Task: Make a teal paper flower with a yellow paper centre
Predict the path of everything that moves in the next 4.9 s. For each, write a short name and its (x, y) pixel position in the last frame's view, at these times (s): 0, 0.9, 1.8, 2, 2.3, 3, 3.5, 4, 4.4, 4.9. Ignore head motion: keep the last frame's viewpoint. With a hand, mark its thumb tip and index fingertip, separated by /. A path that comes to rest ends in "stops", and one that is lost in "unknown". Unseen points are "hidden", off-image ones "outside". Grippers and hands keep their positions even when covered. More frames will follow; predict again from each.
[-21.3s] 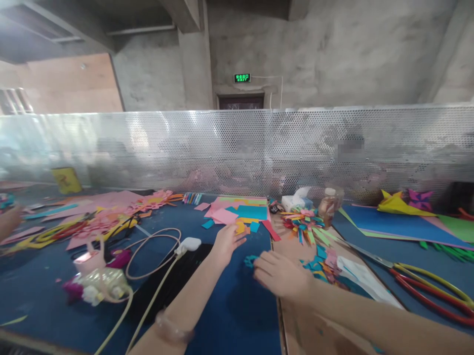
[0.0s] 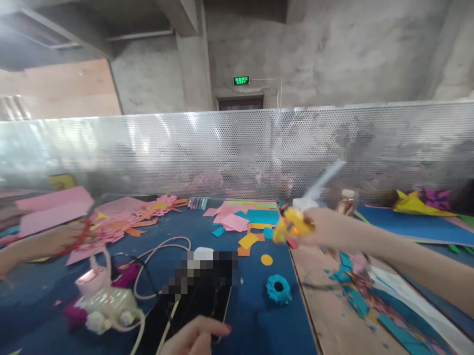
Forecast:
teal paper flower: (278, 289) (278, 289) (272, 277) (271, 256) (290, 245) (339, 294) (343, 304) (342, 301) (343, 299) (344, 297)
yellow paper circle: (267, 259) (267, 259) (293, 278) (301, 279) (315, 281) (359, 285) (356, 289) (356, 293) (353, 295) (348, 294)
yellow hot glue gun: (292, 224) hidden (169, 229) stops
right hand: (297, 235)/(308, 233) (215, 208)/(218, 208) (312, 281)/(284, 270) (303, 284)/(289, 287) (343, 256)/(324, 251) (389, 299)/(365, 294) (395, 312)/(362, 299) (393, 312)/(364, 307) (384, 311)/(362, 307) (374, 318)/(344, 292)

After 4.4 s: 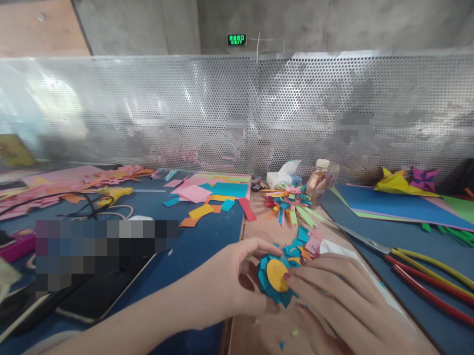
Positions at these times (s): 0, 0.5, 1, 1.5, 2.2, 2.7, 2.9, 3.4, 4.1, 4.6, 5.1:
teal paper flower: (277, 278) (281, 275) (286, 267) (291, 271) (283, 285) (282, 288) (282, 289) (284, 292) (286, 298) (288, 300) (287, 287)
left hand: (282, 317)/(282, 258) (281, 313)/(284, 257) (282, 257)/(290, 271) (284, 276)/(280, 275) (274, 270)/(273, 285) (275, 274)/(274, 284) (276, 277)/(271, 283) (276, 278)/(268, 277) (279, 284)/(270, 279) (287, 309)/(276, 293) (278, 300)/(271, 287)
right hand: (312, 298)/(286, 291) (304, 304)/(276, 270) (298, 276)/(287, 259) (293, 255)/(290, 270) (288, 270)/(286, 277) (282, 274)/(276, 282) (281, 271)/(273, 279) (282, 272)/(281, 289) (282, 274)/(283, 287) (284, 275)/(288, 290) (290, 296)/(283, 291)

